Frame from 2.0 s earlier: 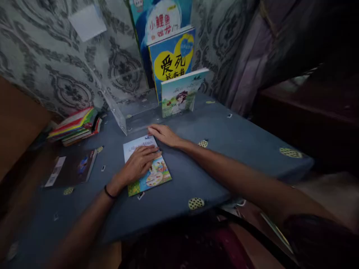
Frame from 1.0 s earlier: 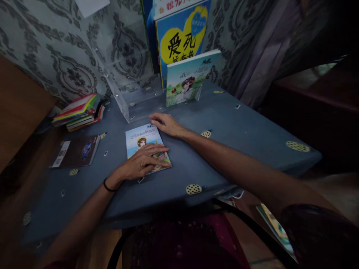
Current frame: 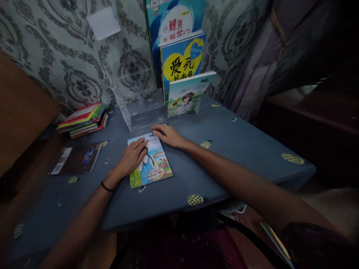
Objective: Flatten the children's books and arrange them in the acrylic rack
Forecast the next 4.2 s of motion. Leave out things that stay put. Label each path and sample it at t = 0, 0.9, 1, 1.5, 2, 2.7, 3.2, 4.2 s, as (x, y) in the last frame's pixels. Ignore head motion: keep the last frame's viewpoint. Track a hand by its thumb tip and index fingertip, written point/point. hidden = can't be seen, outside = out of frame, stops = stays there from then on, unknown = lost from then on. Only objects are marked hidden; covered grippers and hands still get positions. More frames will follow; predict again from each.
left hand: (146, 151)/(148, 142) (151, 168)/(162, 163) (151, 170)/(164, 166) (156, 178)/(167, 172) (144, 163)/(153, 156) (142, 162)/(150, 155) (142, 162)/(150, 155) (140, 157)/(147, 150)
right hand: (153, 132)/(148, 130) (152, 133)/(149, 131) (152, 133)/(149, 131) (152, 133)/(149, 131) (150, 138)/(146, 135) (140, 219)/(129, 203) (170, 203)/(155, 187) (173, 197)/(164, 183)

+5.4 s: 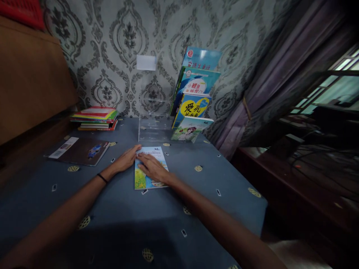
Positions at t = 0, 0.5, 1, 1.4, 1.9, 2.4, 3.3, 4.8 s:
left hand: (136, 155)/(142, 147) (138, 155)/(142, 148) (137, 155)/(142, 149) (137, 156)/(142, 149) (137, 157)/(143, 148) (137, 157)/(145, 152) (156, 152)/(164, 150) (138, 152)/(142, 150)
right hand: (138, 166)/(135, 157) (154, 156)/(153, 149) (158, 156)/(156, 149) (153, 166)/(147, 158) (146, 184)/(141, 168) (157, 175)/(151, 161) (156, 175)/(150, 165) (159, 154)/(155, 148)

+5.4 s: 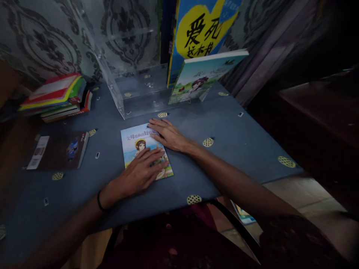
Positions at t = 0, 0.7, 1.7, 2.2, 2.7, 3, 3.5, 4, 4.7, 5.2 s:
light blue children's book with a girl in a straw hat: (145, 152) (145, 152) (148, 154) (145, 150) (135, 138) (140, 138) (141, 140) (138, 142) (145, 128) (181, 108)
left hand: (157, 170)/(169, 164) (156, 171)/(169, 168) (122, 137)/(120, 129) (125, 138)/(125, 128) (111, 137)/(118, 127) (136, 149)/(136, 139) (135, 149)/(137, 139) (135, 149)/(136, 140) (134, 139)/(132, 141) (167, 116)/(166, 113)
right hand: (151, 135)/(146, 126) (151, 135)/(147, 126) (154, 136)/(150, 127) (149, 133)/(147, 121) (151, 133)/(145, 130) (152, 141)/(148, 134) (152, 142)/(146, 136) (152, 144)/(147, 141) (170, 123)/(165, 127) (205, 109)/(196, 112)

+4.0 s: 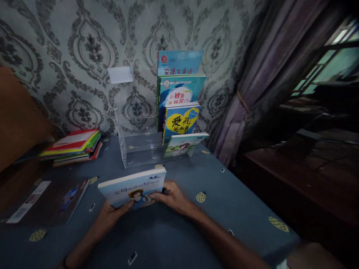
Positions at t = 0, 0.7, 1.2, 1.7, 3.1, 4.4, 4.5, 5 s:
light blue children's book with a girl in a straw hat: (136, 192) (147, 180) (177, 165) (185, 157) (185, 133) (182, 141) stops
left hand: (133, 200)/(134, 190) (135, 189)/(131, 191) (162, 170)/(162, 167) (172, 160)/(168, 161) (172, 138)/(171, 138) (170, 148)/(163, 149) (170, 148)/(163, 149) (169, 142)/(164, 142)
right hand: (149, 195)/(144, 192) (164, 178)/(161, 179) (189, 168)/(184, 168) (194, 155)/(192, 157) (195, 131)/(196, 133) (193, 138)/(192, 136) stops

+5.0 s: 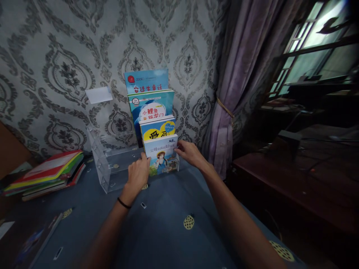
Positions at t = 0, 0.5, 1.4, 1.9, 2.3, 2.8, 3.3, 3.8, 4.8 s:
left hand: (149, 159)/(144, 159) (146, 157)/(145, 156) (145, 157)/(145, 156) (144, 159)/(145, 154) (145, 156)/(146, 155) (145, 155)/(146, 155) (145, 154)/(143, 143) (142, 155)/(144, 143) (145, 154)/(145, 148)

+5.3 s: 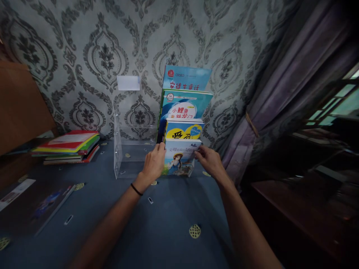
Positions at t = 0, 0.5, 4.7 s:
left hand: (164, 151)/(165, 150) (165, 150)/(164, 149) (167, 146)/(174, 151)
right hand: (195, 152)/(193, 153) (196, 151)/(194, 148) (198, 146)/(197, 139)

